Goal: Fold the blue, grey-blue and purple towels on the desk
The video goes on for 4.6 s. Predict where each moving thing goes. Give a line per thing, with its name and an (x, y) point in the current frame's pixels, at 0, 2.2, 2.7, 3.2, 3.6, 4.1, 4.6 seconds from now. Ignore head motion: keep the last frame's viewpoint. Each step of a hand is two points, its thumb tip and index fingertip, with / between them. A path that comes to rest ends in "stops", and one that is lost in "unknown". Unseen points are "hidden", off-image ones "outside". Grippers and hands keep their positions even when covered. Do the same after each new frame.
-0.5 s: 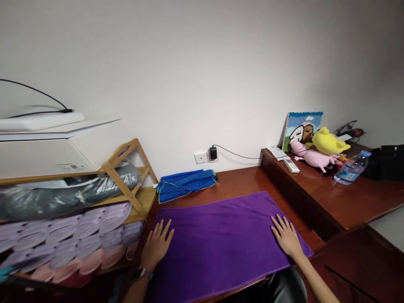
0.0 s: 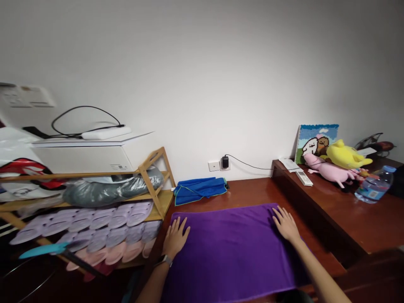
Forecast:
purple towel: (230, 251) (217, 253) (203, 248) (201, 256) (184, 260) (212, 289) (210, 298)
left hand: (186, 228)/(184, 219) (214, 272)/(218, 261) unknown
right hand: (275, 219)/(275, 211) (233, 188)/(231, 190) (179, 220)/(177, 219) unknown

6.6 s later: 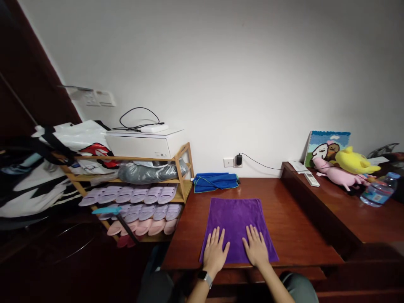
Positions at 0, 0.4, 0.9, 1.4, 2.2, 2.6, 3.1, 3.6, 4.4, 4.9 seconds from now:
left hand: (227, 242)/(224, 229) (229, 233)/(230, 223) (217, 233)/(214, 223) (229, 223)/(227, 214) (218, 215)/(215, 207) (229, 208)/(230, 201) (221, 206)/(219, 199) (230, 210)/(230, 202) (218, 217)/(217, 209) (229, 232)/(228, 221)
right hand: (244, 238)/(246, 226) (242, 230)/(243, 221) (257, 230)/(261, 221) (238, 223)/(239, 214) (245, 216)/(248, 208) (234, 207)/(233, 201) (254, 206)/(258, 201) (234, 207)/(234, 201) (242, 215)/(243, 207) (244, 232)/(246, 222)

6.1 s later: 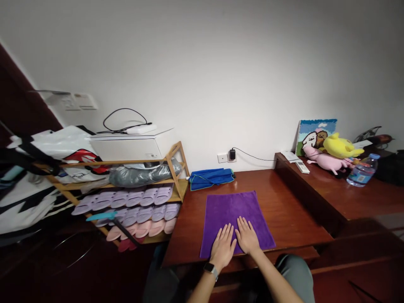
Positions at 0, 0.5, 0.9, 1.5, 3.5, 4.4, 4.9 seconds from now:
purple towel: (235, 220) (235, 220) (235, 220) (235, 220) (265, 197) (264, 184) (261, 187)
left hand: (234, 239)/(234, 226) (224, 253)/(230, 240) (228, 255)/(231, 240) (212, 238)/(213, 231) unknown
right hand: (236, 229)/(237, 218) (250, 228)/(250, 217) (251, 228)/(251, 217) (258, 226)/(258, 216) (260, 187)/(264, 183) (256, 178)/(255, 177) (207, 183)/(207, 183)

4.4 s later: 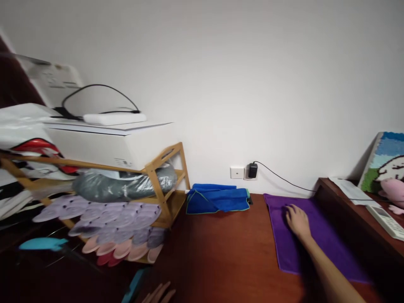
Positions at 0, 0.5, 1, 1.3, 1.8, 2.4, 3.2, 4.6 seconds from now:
blue towel with green trim: (218, 200) (216, 203) (193, 217) hidden hidden hidden outside outside
right hand: (287, 213)/(284, 208) (212, 207)/(212, 206) (199, 150)/(199, 144) unknown

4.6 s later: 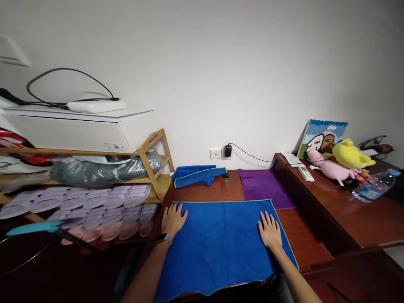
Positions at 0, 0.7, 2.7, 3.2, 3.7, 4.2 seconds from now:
blue towel with green trim: (224, 244) hidden (197, 247) (188, 247) (188, 249) (180, 262)
left hand: (185, 210)/(182, 203) (184, 208)/(181, 199) (170, 275)/(175, 271) unknown

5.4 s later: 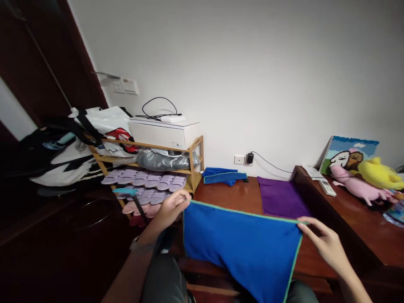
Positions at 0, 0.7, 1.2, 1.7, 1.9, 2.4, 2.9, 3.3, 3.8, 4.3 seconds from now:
blue towel with green trim: (243, 244) (225, 225) (226, 227) stops
left hand: (190, 201)/(188, 201) (208, 236)/(208, 224) (195, 238)/(195, 230) (200, 243)/(198, 232) (191, 245)/(192, 237) (212, 242)/(214, 229) (225, 210)/(228, 204) (218, 207)/(216, 199) (220, 217)/(220, 208) (223, 230)/(224, 220)
right hand: (298, 226)/(296, 223) (244, 236)/(244, 226) (246, 236)/(246, 225) (247, 237)/(247, 227) (247, 238)/(248, 227) (241, 237)/(244, 225) (228, 211)/(229, 204) (245, 210)/(250, 203) (239, 218)/(242, 210) (229, 233)/(232, 222)

